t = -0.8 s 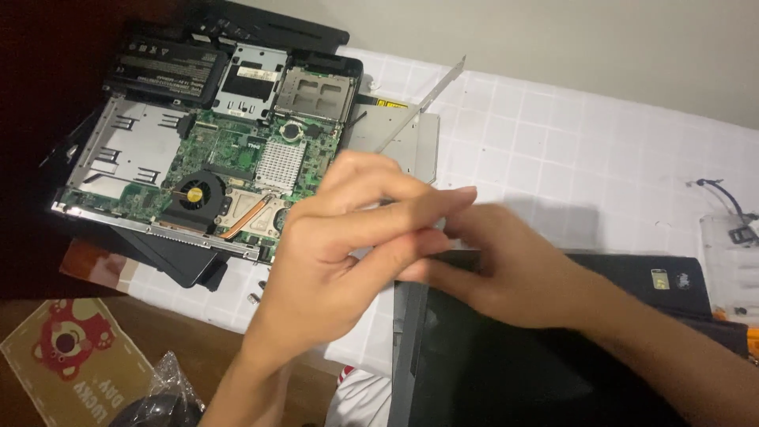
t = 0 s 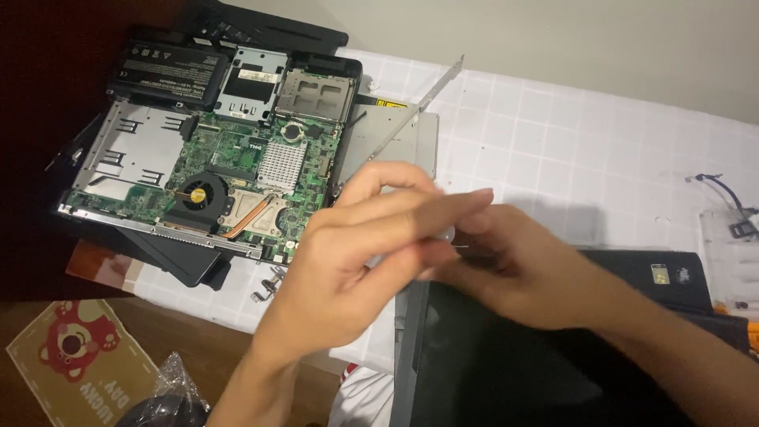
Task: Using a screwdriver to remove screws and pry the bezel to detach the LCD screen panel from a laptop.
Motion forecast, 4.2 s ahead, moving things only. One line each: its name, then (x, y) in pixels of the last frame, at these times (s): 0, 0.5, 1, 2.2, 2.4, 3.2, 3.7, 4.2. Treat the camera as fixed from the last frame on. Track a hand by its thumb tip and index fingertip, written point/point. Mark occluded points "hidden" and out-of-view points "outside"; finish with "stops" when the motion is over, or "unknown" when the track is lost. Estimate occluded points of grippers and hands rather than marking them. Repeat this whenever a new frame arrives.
blue and silver screwdriver: (444, 235) (419, 224) (396, 214) (434, 219) (447, 233) stops
left hand: (444, 235)/(481, 201) (421, 216)/(453, 190) (463, 272)/(475, 224) (458, 230)/(477, 193) (450, 242)/(485, 206) (450, 224)/(479, 194) (448, 214)/(479, 198) (459, 228)/(491, 204)
right hand: (418, 258)/(409, 259) (413, 246)/(412, 232) (428, 272)/(436, 250) (429, 248)/(442, 226) (433, 257)/(430, 248) (411, 263)/(431, 230) (419, 255)/(426, 222) (431, 256)/(427, 250)

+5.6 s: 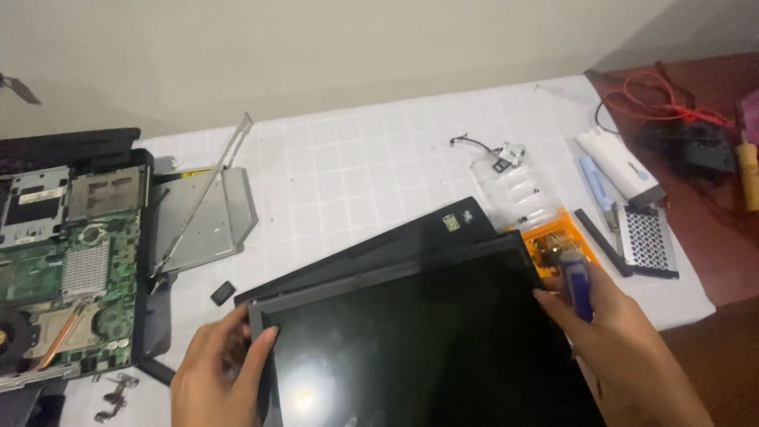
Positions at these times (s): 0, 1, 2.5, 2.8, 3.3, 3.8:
blue and silver screwdriver: (578, 291) (570, 229) hidden (584, 272) (566, 200) (737, 202)
black LCD screen panel with bezel: (421, 362) (377, 335) (356, 311) (371, 316) (369, 269) (292, 275)
left hand: (269, 328)/(246, 303) (238, 393)/(214, 357) (243, 350)/(234, 354) (262, 361)/(242, 333) (247, 315)/(234, 299) (182, 290)/(185, 278)
right hand: (568, 285)/(575, 272) (530, 229)/(516, 233) (517, 263)/(519, 252) (526, 266)/(561, 283) (529, 198)/(517, 218) outside/(695, 191)

